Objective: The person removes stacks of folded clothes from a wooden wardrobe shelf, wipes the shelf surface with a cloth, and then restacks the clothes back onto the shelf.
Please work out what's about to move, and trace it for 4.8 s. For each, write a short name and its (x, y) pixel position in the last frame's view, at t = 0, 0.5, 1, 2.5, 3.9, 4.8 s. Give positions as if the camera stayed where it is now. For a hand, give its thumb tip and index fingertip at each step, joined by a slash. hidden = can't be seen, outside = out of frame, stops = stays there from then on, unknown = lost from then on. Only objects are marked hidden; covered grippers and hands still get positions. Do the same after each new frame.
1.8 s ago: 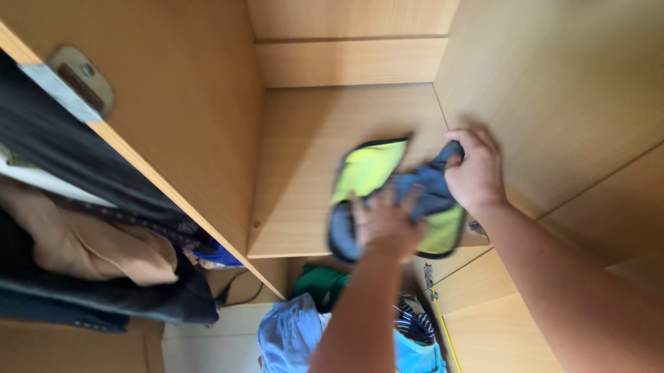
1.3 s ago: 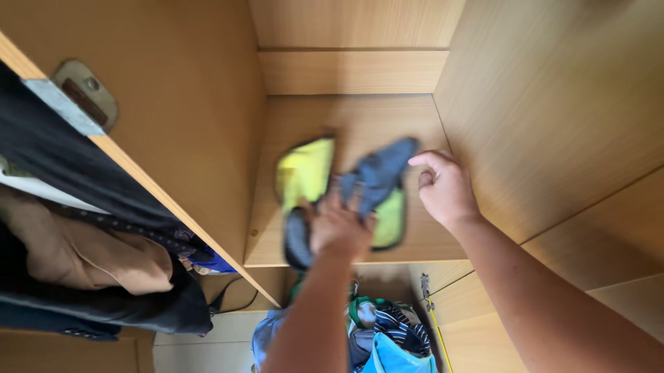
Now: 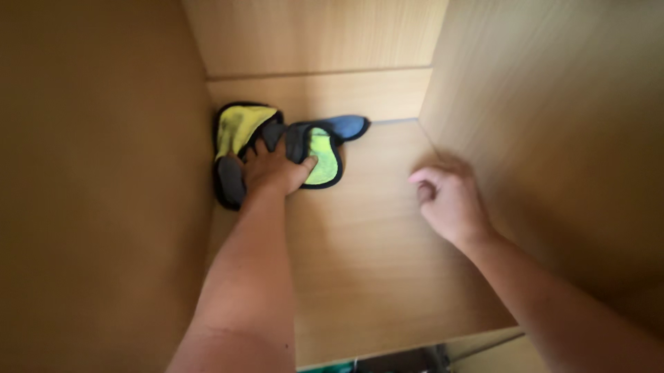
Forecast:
grey and yellow cleaning cloth: (282, 147) (399, 160) (408, 224) (221, 317) outside outside
left hand: (316, 159)/(282, 134) (446, 191)/(432, 154) (489, 291)/(448, 229) outside unknown
right hand: (423, 183)/(412, 177) (451, 158)/(449, 148) (447, 220)/(448, 209) outside outside outside

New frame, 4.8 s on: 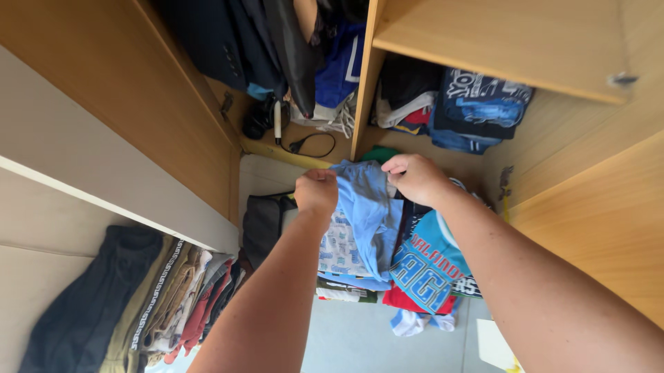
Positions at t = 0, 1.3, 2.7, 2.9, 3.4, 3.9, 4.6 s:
clothes stack with light blue shorts on top: (358, 223) (359, 223) (359, 218) (365, 214) (364, 207) (453, 73) outside
left hand: (332, 176)/(333, 177) (330, 213)/(332, 212) (333, 245)/(344, 254) (338, 241)/(345, 240) (342, 228)/(355, 218) (445, 36)/(483, 31) outside
right hand: (391, 178)/(383, 169) (370, 205)/(369, 199) (363, 249)/(350, 216) (367, 238)/(359, 209) (371, 212)/(362, 197) outside (495, 8)/outside

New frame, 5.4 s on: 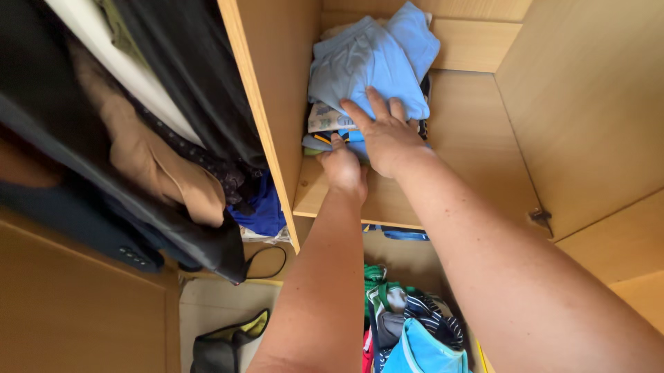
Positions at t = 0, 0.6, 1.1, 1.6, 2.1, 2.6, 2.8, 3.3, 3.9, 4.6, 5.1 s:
clothes stack with light blue shorts on top: (368, 88) (370, 83) (365, 84) (366, 86) (362, 100) stops
left hand: (336, 137)/(331, 145) (341, 157)/(305, 153) (337, 162)/(301, 157) (336, 166)/(300, 161) (333, 176)/(303, 173) (305, 264)/(302, 248) (320, 308)/(318, 293) (320, 363)/(321, 351) outside outside outside
right hand: (375, 145)/(344, 105) (390, 164)/(346, 113) (385, 165)/(346, 114) (391, 170)/(351, 118) (394, 186)/(365, 126) (385, 252)/(369, 238) (385, 292)/(372, 284) (376, 363)/(365, 353) outside outside outside

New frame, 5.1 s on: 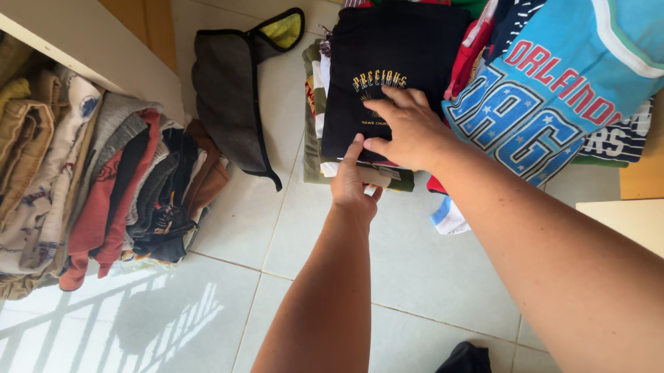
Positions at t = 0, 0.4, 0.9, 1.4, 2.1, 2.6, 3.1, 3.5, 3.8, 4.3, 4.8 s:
shirt stack with black printed T-shirt on top: (386, 88) (397, 70) outside hidden hidden hidden hidden hidden hidden hidden hidden
left hand: (358, 135)/(362, 149) (357, 113)/(367, 112) outside unknown
right hand: (370, 148)/(369, 103) (367, 108)/(381, 58) outside unknown

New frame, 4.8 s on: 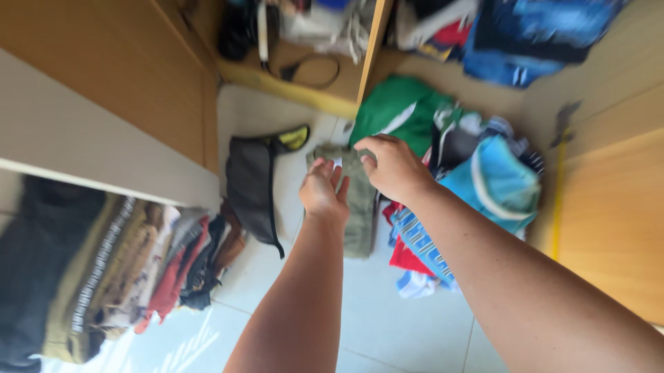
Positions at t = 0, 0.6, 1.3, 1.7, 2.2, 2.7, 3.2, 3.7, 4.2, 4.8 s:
folded olive green T-shirt bundle: (351, 205) (351, 205) (344, 210) (360, 214) (542, 53) hidden hidden hidden hidden hidden
left hand: (322, 167)/(322, 159) (333, 196)/(310, 190) (331, 208)/(323, 204) (342, 198)/(333, 180) (483, 24)/outside unknown
right hand: (366, 158)/(359, 147) (358, 209)/(372, 188) (351, 212)/(358, 212) (383, 196)/(376, 194) (655, 15)/(544, 50) unknown

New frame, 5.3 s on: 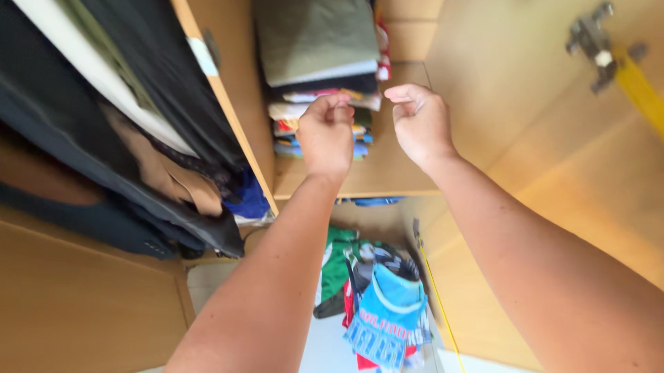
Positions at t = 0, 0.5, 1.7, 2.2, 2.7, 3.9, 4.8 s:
jersey stack with turquoise Orlando jersey on top: (386, 316) (386, 316) (399, 323) (403, 312) (399, 312) (390, 304) (456, 250)
left hand: (342, 102)/(347, 97) (384, 230)/(388, 227) (392, 321)/(370, 297) (388, 305)/(374, 289) (408, 338)/(409, 305) (396, 300)/(386, 285) (483, 253)/(458, 211)
right hand: (400, 106)/(388, 93) (434, 235)/(425, 230) (400, 327)/(405, 323) (416, 304)/(428, 288) (421, 329)/(432, 331) (438, 314)/(407, 301) (477, 235)/(448, 215)

